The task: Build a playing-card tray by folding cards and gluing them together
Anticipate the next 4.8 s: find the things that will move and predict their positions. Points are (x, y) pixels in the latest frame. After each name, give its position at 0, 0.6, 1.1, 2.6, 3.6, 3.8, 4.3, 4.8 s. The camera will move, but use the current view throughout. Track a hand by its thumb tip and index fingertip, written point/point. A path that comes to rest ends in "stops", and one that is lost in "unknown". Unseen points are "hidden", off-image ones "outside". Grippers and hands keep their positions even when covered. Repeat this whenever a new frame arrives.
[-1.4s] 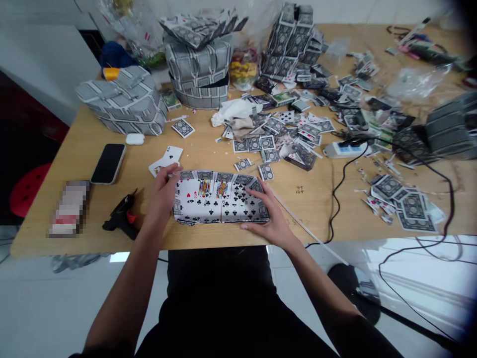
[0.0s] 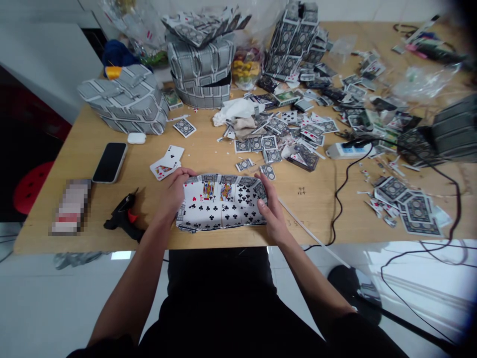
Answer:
left hand: (189, 176)/(195, 177) (190, 173)/(195, 175) (192, 171)/(196, 177) (198, 181)/(196, 177) (198, 182)/(197, 178) (199, 181)/(198, 178) (194, 175)/(198, 181) (196, 172)/(197, 183)
right hand: (258, 202)/(261, 175) (261, 180)/(256, 167) (259, 180)/(252, 177) (257, 182)/(255, 176) (253, 184)/(250, 180) (253, 181)/(249, 177) (260, 185)/(255, 177) (258, 183)/(253, 178)

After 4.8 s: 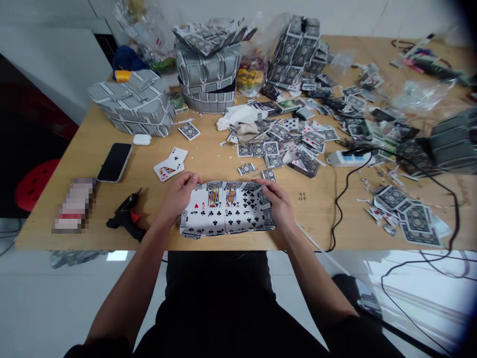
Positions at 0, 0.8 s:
left hand: (200, 174)/(200, 185) (198, 192)/(198, 179)

